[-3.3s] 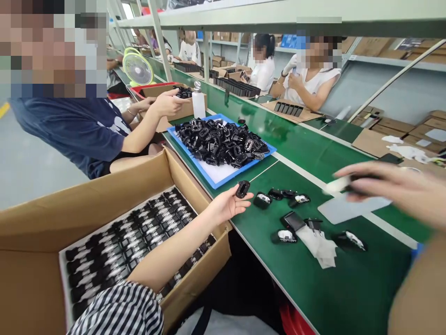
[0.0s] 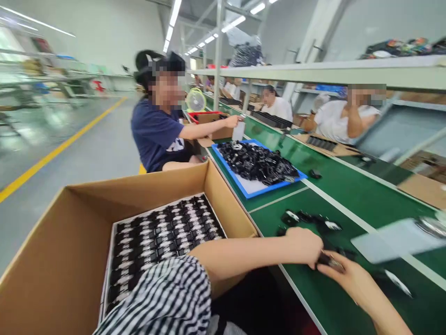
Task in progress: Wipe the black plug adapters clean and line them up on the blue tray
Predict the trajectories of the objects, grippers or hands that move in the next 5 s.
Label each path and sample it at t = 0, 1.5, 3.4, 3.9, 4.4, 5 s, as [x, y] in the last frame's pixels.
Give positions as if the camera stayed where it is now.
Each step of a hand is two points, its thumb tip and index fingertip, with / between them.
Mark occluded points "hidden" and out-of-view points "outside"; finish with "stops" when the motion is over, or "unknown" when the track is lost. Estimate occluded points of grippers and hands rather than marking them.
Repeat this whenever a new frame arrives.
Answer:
black plug adapter: [328, 261] [286, 212] hidden hidden hidden hidden
black plug adapter: hidden hidden [267, 175] [278, 188] [298, 209] [296, 215]
white wiping cloth: hidden [296, 215] [285, 194] stops
right hand: [319, 264]/[317, 257] [304, 219]/[294, 215] unknown

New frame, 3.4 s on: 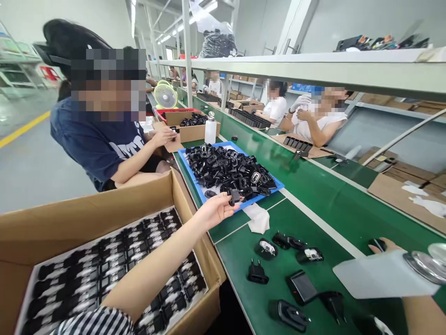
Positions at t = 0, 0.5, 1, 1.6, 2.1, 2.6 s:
black plug adapter: [234, 196] [247, 216] [272, 242] [270, 245] [271, 247] [275, 247]
left hand: [232, 197]/[234, 194] [246, 218]/[245, 215] [272, 254]/[270, 230] [263, 253]/[268, 236] [263, 259]/[261, 245] unknown

